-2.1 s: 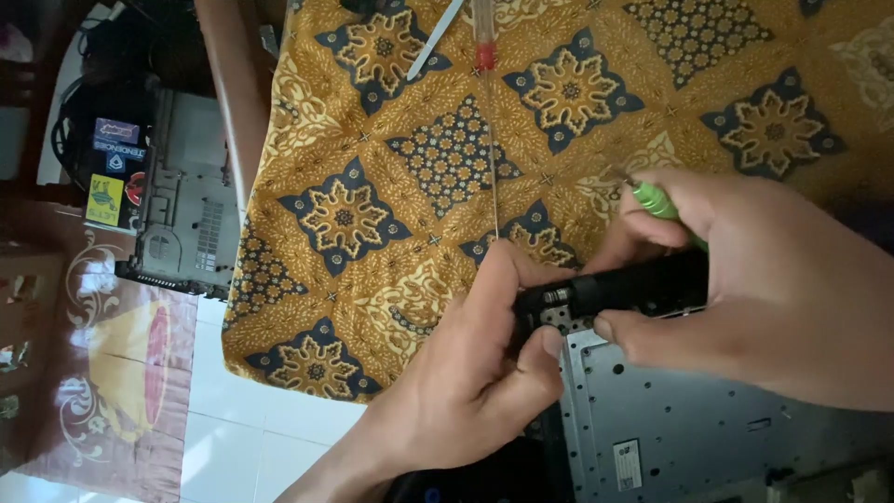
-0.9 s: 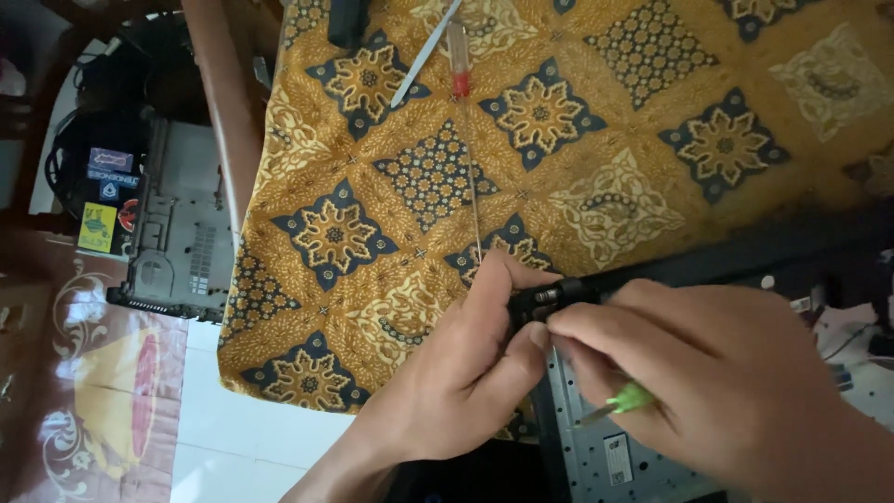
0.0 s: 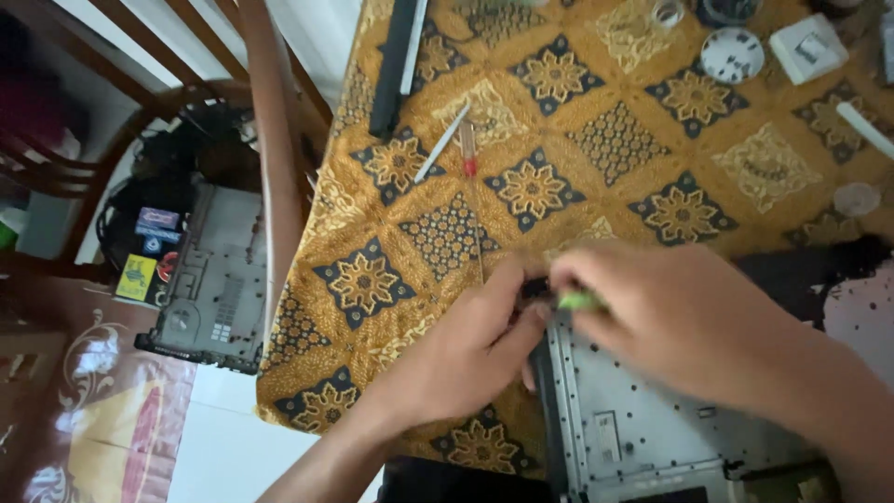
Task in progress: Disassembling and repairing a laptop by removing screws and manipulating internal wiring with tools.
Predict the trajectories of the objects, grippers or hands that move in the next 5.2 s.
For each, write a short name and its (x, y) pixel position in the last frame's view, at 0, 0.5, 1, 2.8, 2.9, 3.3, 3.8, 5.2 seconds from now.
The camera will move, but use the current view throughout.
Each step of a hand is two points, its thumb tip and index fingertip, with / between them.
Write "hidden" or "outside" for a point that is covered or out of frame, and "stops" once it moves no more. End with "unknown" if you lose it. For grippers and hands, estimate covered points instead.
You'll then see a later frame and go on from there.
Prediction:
green precision screwdriver: (578, 300) (700, 214) (659, 208) (687, 205) stops
metal tweezers: (443, 142) (443, 142) (443, 142) (501, 280) (505, 277) (503, 266) (508, 265) (525, 272)
opened laptop with metal keyboard plate: (712, 405) (720, 379) (683, 378) stops
left hand: (547, 306)/(558, 309) (539, 276)/(547, 257) (439, 142)/(423, 107) (473, 291)/(479, 282) (476, 287)/(484, 281) (475, 270)/(482, 266) (479, 269)/(460, 285) (462, 283)/(480, 283)
right hand: (583, 307)/(563, 295) (667, 216)/(668, 206) (643, 219)/(635, 171) unknown

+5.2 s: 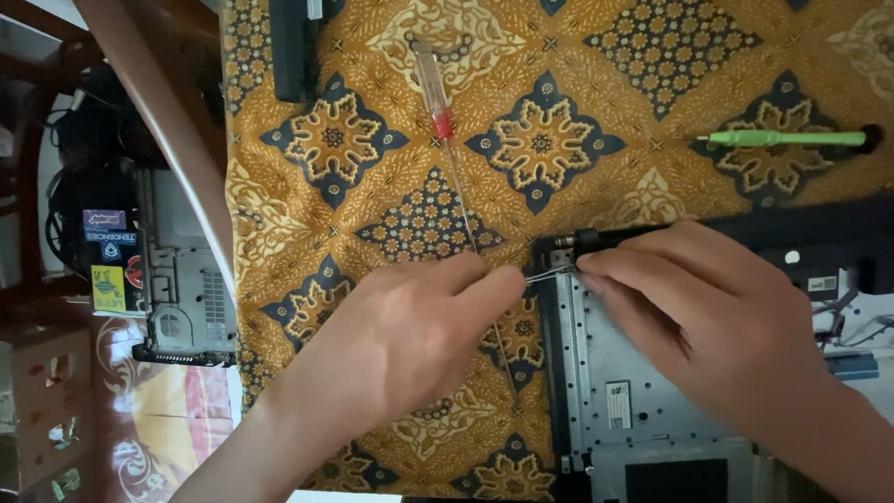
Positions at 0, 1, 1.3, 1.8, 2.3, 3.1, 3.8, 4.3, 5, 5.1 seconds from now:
green precision screwdriver: (789, 138) (789, 138) (789, 138) (789, 138) (789, 138) (789, 138) (788, 204) (709, 237) (667, 276) (639, 269)
metal tweezers: (542, 275) (534, 280) (541, 277) (525, 281) (534, 279) (553, 270) (563, 270) stops
left hand: (455, 310)/(480, 314) (502, 301)/(473, 312) (473, 296)/(469, 321) (474, 301)/(455, 328) (471, 289)/(472, 320) (486, 290)/(510, 298) (505, 285)/(511, 296) (502, 284)/(509, 289) (506, 286)/(519, 285) (506, 288)/(521, 282)
right hand: (597, 291)/(589, 259) (605, 294)/(591, 259) (605, 293)/(592, 258) (609, 289)/(598, 258) (615, 290)/(601, 260) (617, 287)/(603, 266) (802, 203)/(762, 192) (682, 255)/(711, 267) (665, 306)/(715, 289) (647, 305)/(742, 311)

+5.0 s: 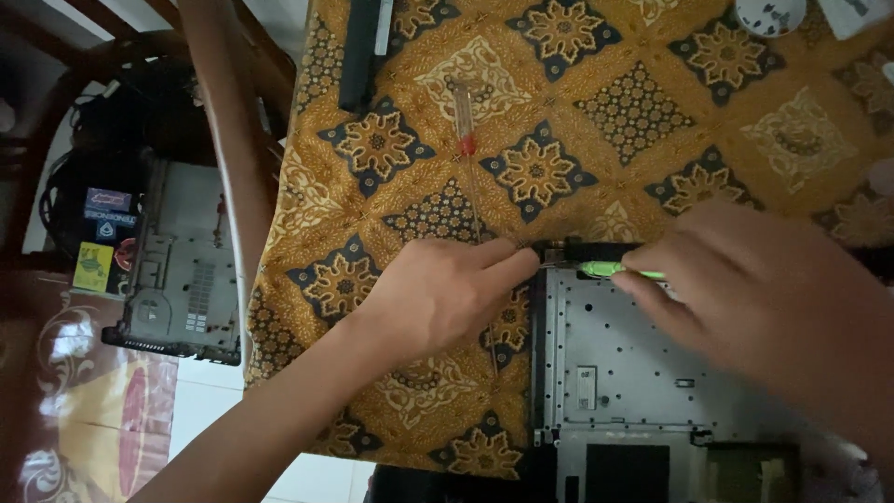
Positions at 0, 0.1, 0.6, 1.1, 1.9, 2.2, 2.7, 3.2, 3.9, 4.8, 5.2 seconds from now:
green precision screwdriver: (629, 272) (608, 269) hidden hidden hidden hidden hidden hidden hidden (639, 253) (817, 211)
metal tweezers: (550, 265) (550, 265) (553, 264) (553, 264) hidden hidden hidden (556, 262) (556, 260) (565, 249) (574, 208)
left hand: (504, 274)/(515, 273) (504, 277)/(517, 271) (501, 273)/(518, 273) (499, 272)/(518, 273) (502, 271)/(513, 275) (500, 273)/(515, 275) (504, 273)/(522, 269) (508, 272)/(534, 261) (507, 271)/(515, 275) (519, 260)/(531, 267) (620, 213)/(630, 213)
right hand: (626, 297)/(662, 286) (612, 299)/(681, 306) (635, 287)/(624, 290) (646, 271)/(634, 292) (623, 277)/(619, 287) (642, 269)/(612, 284) (607, 270)/(611, 292) (648, 261)/(600, 264) (642, 268)/(610, 281) (665, 259)/(626, 240) (784, 239)/(755, 203)

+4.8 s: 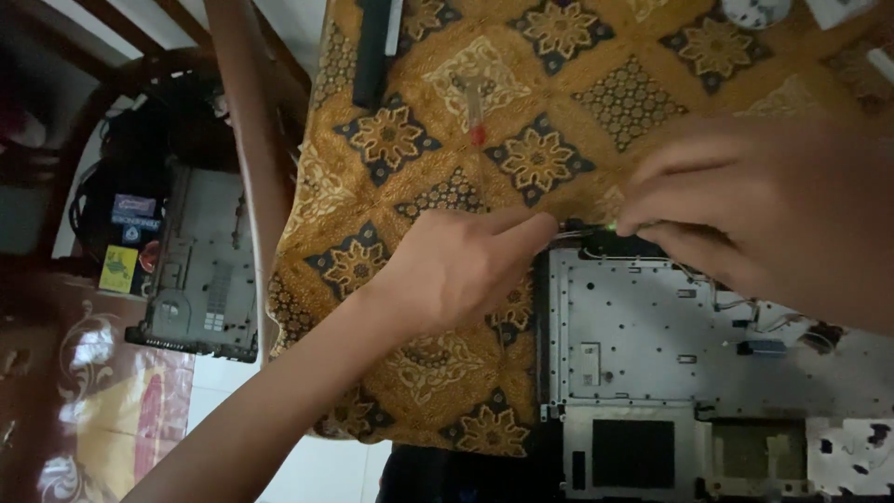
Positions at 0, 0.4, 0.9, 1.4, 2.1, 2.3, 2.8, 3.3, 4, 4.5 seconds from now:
green precision screwdriver: (631, 226) (790, 180) outside (889, 187) (862, 193) (825, 206) (767, 211) (772, 210) (777, 211) (776, 190)
metal tweezers: (566, 235) (572, 196) (579, 151) (547, 173) stops
left hand: (519, 237)/(530, 242) (612, 188)/(621, 187) (598, 137)/(588, 141) (784, 189)/(786, 142) (705, 98)/(723, 106) (634, 41)/(650, 35) outside outside outside (569, 171)/(583, 133)
right hand: (656, 232)/(619, 217) (766, 208)/(739, 177) (887, 204)/(877, 162) (832, 199)/(828, 177) (817, 199)/(803, 183) (789, 207)/(778, 195) (750, 211)/(742, 197) (749, 209)/(741, 194) (752, 208)/(740, 195) (771, 196)/(765, 180)

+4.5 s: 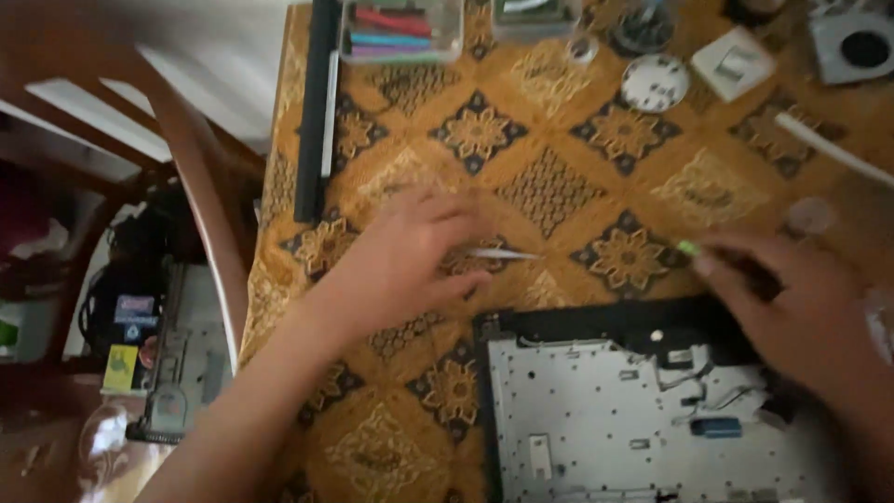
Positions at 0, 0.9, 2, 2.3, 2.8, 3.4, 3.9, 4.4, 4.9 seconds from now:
green precision screwdriver: (707, 257) (634, 344) (636, 352) (635, 353) (636, 354) (634, 353) (626, 352) (622, 354) (632, 360)
metal tweezers: (492, 254) (478, 341) (482, 347) (484, 347) stops
left hand: (489, 268)/(499, 230) (429, 347)/(441, 323) (422, 346)/(441, 330) (426, 350)/(442, 331) (428, 350)/(445, 333) (440, 346)/(441, 341) (431, 347)/(445, 337) (413, 359)/(429, 363) (437, 335)/(441, 354)
right hand: (701, 265)/(698, 247) (619, 353)/(614, 322) (623, 366)/(611, 323) (620, 367)/(607, 323) (619, 367)/(608, 325) (617, 367)/(608, 326) (610, 365)/(600, 325) (605, 363)/(596, 327) (615, 379)/(601, 330)

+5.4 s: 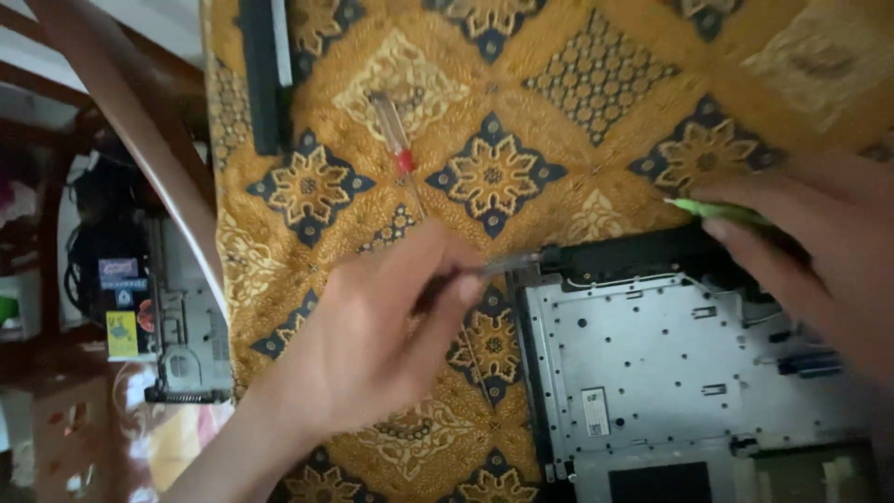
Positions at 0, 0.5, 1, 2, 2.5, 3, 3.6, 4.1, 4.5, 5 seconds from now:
green precision screwdriver: (726, 214) (790, 105) (859, 82) (658, 86) (647, 90) (638, 67) (622, 94) (684, 60) (674, 88) (632, 107)
metal tweezers: (496, 265) (532, 160) (607, 125) (598, 121) (596, 118) (599, 113) (592, 114) (609, 115) (608, 116) (592, 119)
left hand: (473, 278)/(480, 289) (540, 153)/(542, 162) (580, 136)/(593, 124) (543, 144)/(567, 135) (545, 140)/(578, 131) (530, 132)/(569, 132) (541, 134)/(572, 131) (530, 130)/(575, 129) stops
right hand: (705, 228)/(689, 182) (786, 126)/(777, 95) (843, 77)/outside outside/(747, 56) (711, 7)/(738, 65) outside/(779, 42) (646, 20)/(731, 60) outside/(745, 25) outside/(807, 35) (643, 36)/(741, 61)

